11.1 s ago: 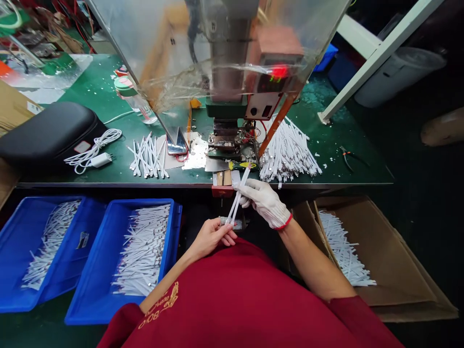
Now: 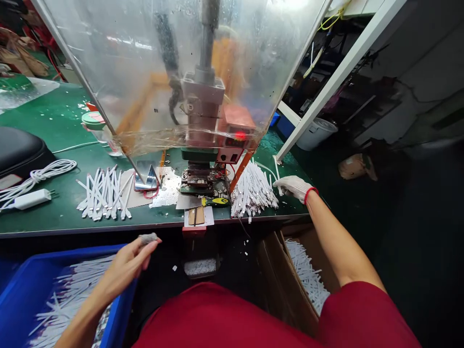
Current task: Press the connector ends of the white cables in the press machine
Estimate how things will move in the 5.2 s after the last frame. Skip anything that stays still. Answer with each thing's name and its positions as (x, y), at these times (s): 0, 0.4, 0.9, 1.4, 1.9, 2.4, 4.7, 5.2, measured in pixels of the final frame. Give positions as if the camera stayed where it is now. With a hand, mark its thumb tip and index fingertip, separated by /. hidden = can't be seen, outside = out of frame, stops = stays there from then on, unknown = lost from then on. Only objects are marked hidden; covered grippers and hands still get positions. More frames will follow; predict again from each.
pair of short white cables: (276, 177) (242, 216) (217, 211) (196, 211) (193, 206) (193, 208) hidden hidden
left hand: (158, 241)/(160, 242) (230, 245)/(228, 253) (217, 248)/(213, 260) (201, 244)/(204, 251) (197, 231)/(202, 243) (198, 229)/(205, 239) (103, 210)/(100, 221) (131, 225)/(125, 231)
right hand: (274, 183)/(277, 188) (235, 220)/(235, 225) (208, 234)/(209, 238) (193, 207)/(193, 214) (190, 199)/(193, 208) (190, 195)/(191, 202) (268, 191)/(267, 191) (268, 185)/(269, 189)

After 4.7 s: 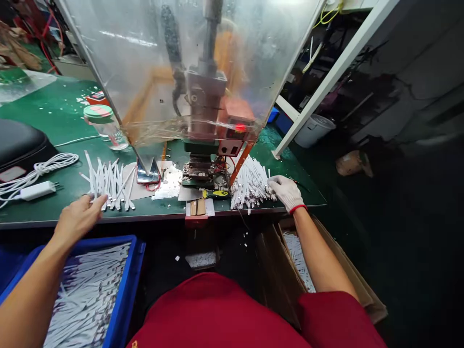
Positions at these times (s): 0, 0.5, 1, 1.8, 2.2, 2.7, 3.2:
pair of short white cables: hidden hidden hidden (227, 197) (207, 201) (194, 198) (195, 200)
left hand: (109, 200)/(106, 211) (136, 215)/(129, 221) (182, 237)/(183, 240) (221, 228)/(218, 238) (211, 233)/(213, 241) (201, 222)/(205, 232) (201, 221)/(205, 232)

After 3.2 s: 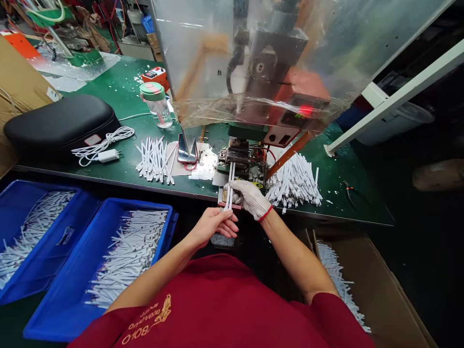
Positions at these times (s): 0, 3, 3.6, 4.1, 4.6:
pair of short white cables: hidden (303, 166) (300, 182) (267, 196) (242, 194)
right hand: (229, 182)/(226, 187) (298, 164)/(300, 167) (303, 172)/(299, 177) (267, 192)/(265, 200) (242, 188)/(239, 196)

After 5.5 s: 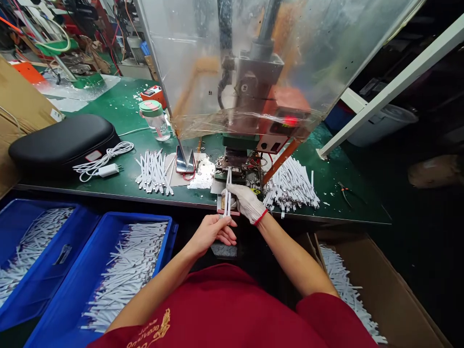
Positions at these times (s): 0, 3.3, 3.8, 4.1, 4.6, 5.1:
pair of short white cables: hidden hidden (295, 166) (309, 159) (268, 203) (252, 199)
left hand: (234, 216)/(235, 226) (225, 240)/(223, 247) (262, 234)/(260, 239) (261, 231)/(261, 237) (260, 228)/(257, 233) (247, 231)/(249, 232)
right hand: (225, 185)/(224, 193) (274, 169)/(278, 175) (289, 164)/(295, 170) (303, 157)/(306, 163) (268, 196)/(269, 203) (247, 202)/(249, 208)

